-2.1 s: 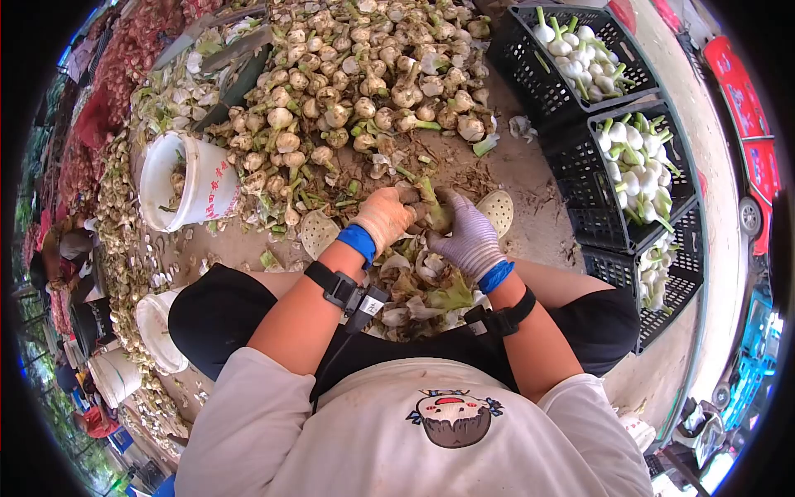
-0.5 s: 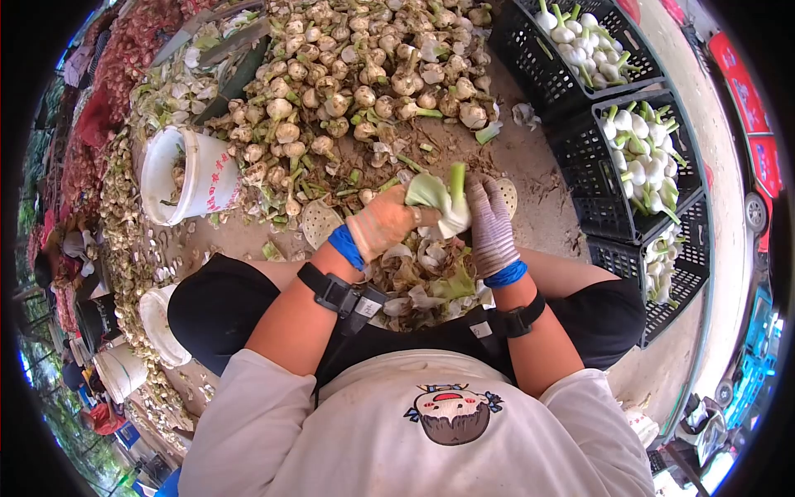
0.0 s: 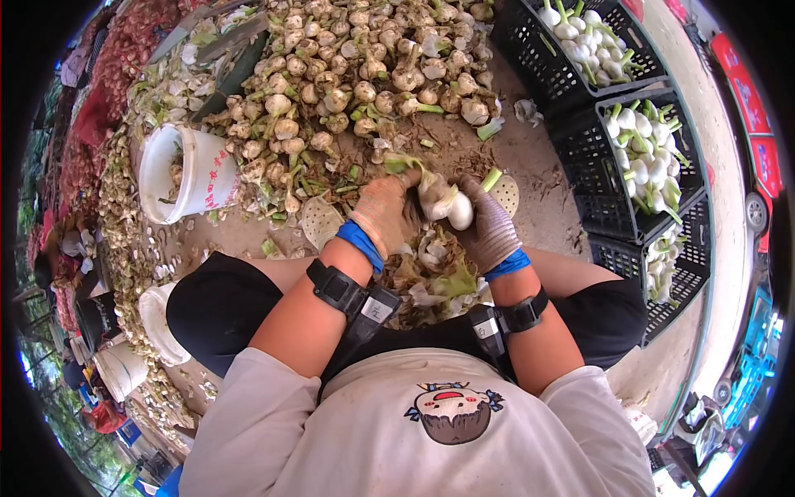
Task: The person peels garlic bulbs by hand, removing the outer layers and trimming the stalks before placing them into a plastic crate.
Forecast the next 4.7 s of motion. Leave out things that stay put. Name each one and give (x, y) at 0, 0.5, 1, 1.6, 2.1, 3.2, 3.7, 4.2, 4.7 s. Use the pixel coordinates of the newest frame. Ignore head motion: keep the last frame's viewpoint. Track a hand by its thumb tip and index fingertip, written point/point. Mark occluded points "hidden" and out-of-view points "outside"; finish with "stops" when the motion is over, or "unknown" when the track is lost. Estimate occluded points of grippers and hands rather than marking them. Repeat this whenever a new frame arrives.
garlic bulb with green stalk: (458, 210) (471, 182) hidden hidden hidden hidden hidden hidden hidden
garlic bulb with green stalk: (369, 193) (369, 193) (379, 198) (453, 193) (446, 198) hidden hidden hidden hidden
garlic bulb with short stalk: (320, 142) (320, 142) (320, 142) (320, 142) (320, 142) (392, 145) (466, 193) (475, 215) (472, 203)
left hand: (424, 191)/(425, 184) (460, 255)/(447, 240) (387, 200)/(380, 184) (435, 185)/(425, 174) (401, 167)/(409, 153) (379, 132)/(377, 139) (455, 179)/(450, 173) (432, 219)/(441, 208) (465, 200)/(449, 180)
right hand: (470, 175)/(451, 182) (479, 155)/(466, 159) (438, 155)/(440, 157) (449, 199)/(452, 171) (475, 170)/(443, 185) (510, 141)/(515, 127) (451, 215)/(468, 169) (500, 180)/(482, 177) (497, 179)/(489, 181)

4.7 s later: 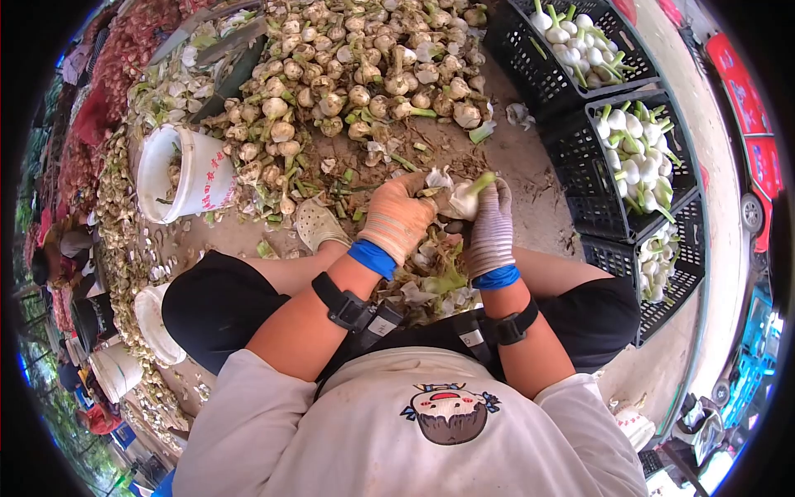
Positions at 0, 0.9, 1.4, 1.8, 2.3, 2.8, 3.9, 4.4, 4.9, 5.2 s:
garlic bulb with short stalk: (461, 200) (447, 209) (446, 203) (434, 202) (554, 159) hidden hidden hidden hidden hidden
large garlic bulb with long stalk: (281, 130) (281, 130) (281, 130) (281, 130) (281, 130) (304, 103) (453, 180) (442, 196) (446, 200) (442, 202)
left hand: (453, 197)/(438, 178) (428, 201)/(422, 188) (416, 191)/(406, 165) (405, 181)/(405, 163) (369, 176)/(357, 166) (285, 113)/(274, 105) (426, 177)/(423, 176) (416, 173)/(415, 180) (370, 147)/(376, 147) (418, 192)/(413, 170)
right hand: (485, 177)/(478, 180) (456, 190)/(454, 183) (441, 203)/(448, 186) (435, 219)/(443, 178) (581, 165)/(568, 153) (493, 124)/(490, 110) (451, 195)/(449, 168) (447, 204)/(438, 172) (445, 221)/(440, 178) (435, 222)/(440, 173)

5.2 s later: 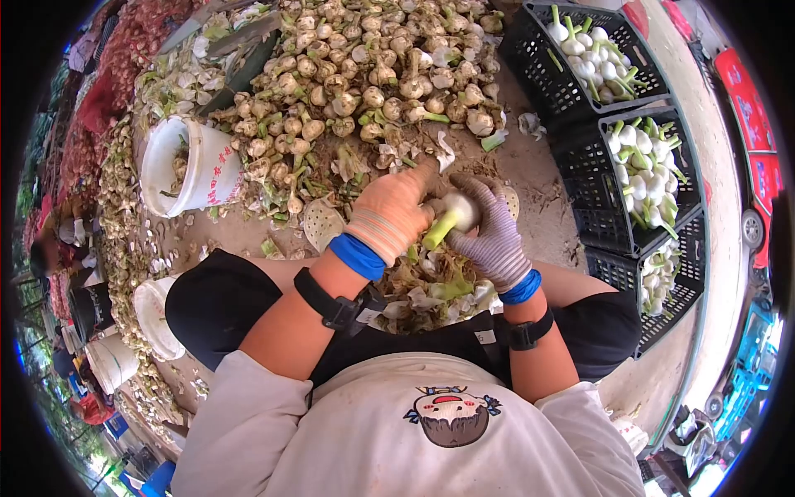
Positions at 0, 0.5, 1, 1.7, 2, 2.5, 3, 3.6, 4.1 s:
large garlic bulb with long stalk: (458, 212) (448, 196) (575, 56) hidden hidden hidden hidden hidden hidden
garlic bulb with green stalk: hidden hidden hidden (413, 156) (451, 185) (473, 209) (487, 202) (592, 181) hidden
unpeeled brownish garlic bulb: hidden hidden hidden (347, 137) (347, 137) (347, 137) (347, 137) (347, 137) (374, 136)
left hand: (438, 202)/(434, 180) (414, 180)/(408, 154) (338, 154)/(316, 137) (397, 152)/(394, 135) (427, 175)/(416, 164) (447, 222)/(450, 200) (412, 174)/(433, 173) (425, 186)/(417, 167) (348, 115)/(347, 109)
right hand: (452, 232)/(459, 183) (464, 194)/(452, 174) (594, 90)/(559, 69) (401, 174)/(411, 125) (443, 198)/(453, 158) (498, 180)/(474, 182) (500, 179)/(474, 179) (605, 177)/(590, 160) (417, 154)/(436, 119)

